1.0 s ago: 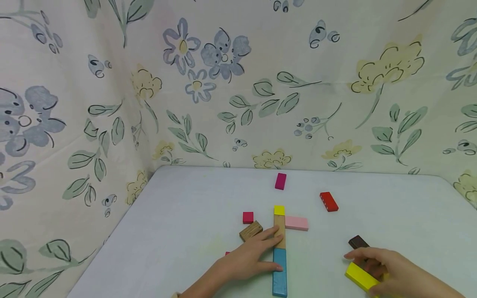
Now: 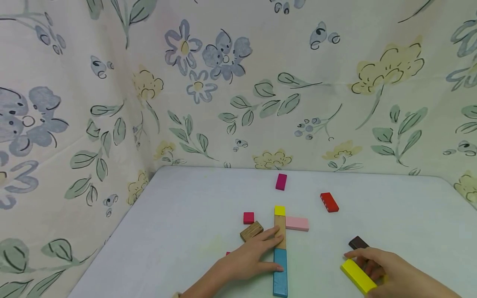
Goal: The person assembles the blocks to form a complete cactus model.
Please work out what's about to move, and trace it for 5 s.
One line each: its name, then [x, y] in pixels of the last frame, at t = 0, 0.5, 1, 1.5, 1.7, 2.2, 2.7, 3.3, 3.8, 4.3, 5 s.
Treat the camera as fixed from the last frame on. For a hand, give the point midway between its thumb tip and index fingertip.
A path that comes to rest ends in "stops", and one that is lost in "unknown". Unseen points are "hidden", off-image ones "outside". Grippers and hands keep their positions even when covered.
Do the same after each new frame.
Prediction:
bright yellow rectangular block: [359, 277] [350, 269] [348, 268] [344, 258] [341, 252] [331, 237] [322, 221] [314, 206] [311, 205] [309, 205] [305, 207]
right hand: [353, 277] [347, 272] [347, 270] [346, 261] [343, 254] [334, 239] [324, 225] [315, 210] [312, 208] [311, 205] [307, 206]

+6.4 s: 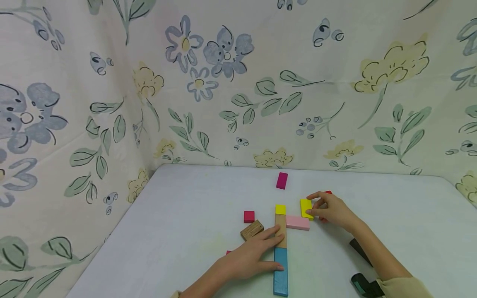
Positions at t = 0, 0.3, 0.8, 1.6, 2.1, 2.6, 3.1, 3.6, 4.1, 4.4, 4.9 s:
pale yellow rectangular block: [392, 279] [392, 279] [392, 279] [392, 279] [392, 279] [392, 279] [393, 279] [394, 279] [395, 279] [396, 278] [397, 266]
right hand: [308, 208] [308, 207] [316, 208] [356, 219] [381, 246] [393, 276] [391, 278] unknown

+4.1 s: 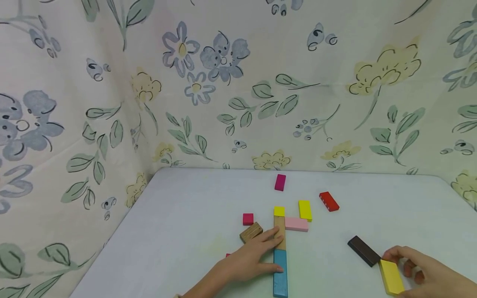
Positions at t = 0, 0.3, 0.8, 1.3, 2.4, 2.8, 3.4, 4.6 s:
pale yellow rectangular block: [392, 278] [393, 277] [394, 266] [378, 242] [328, 204] [322, 200] [313, 194] [304, 187]
right hand: [388, 276] [390, 276] [392, 265] [378, 242] [326, 207] [320, 203] [310, 197] [302, 187]

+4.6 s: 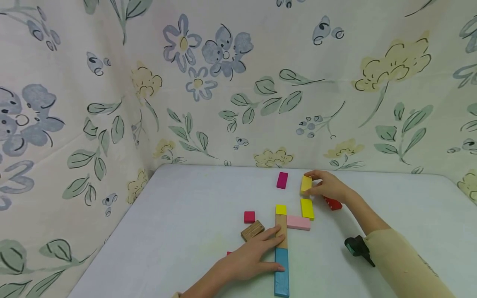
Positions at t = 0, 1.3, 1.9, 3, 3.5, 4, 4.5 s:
right hand: [305, 186] [305, 187] [304, 189] [304, 190] [307, 188] [327, 184] [345, 201]

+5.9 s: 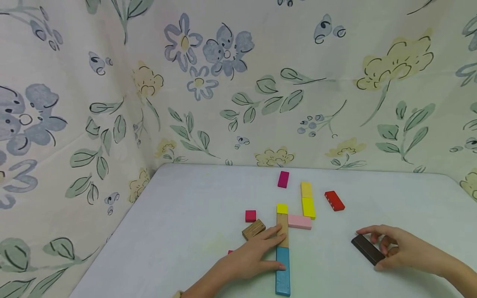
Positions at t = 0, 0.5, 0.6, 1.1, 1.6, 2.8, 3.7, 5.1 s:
dark brown rectangular block: [368, 249] [367, 247] [367, 245] [363, 235] [353, 222] [313, 197] [293, 191] [283, 190]
right hand: [369, 251] [369, 246] [369, 245] [364, 235] [352, 224] [311, 199] [292, 194] [282, 192]

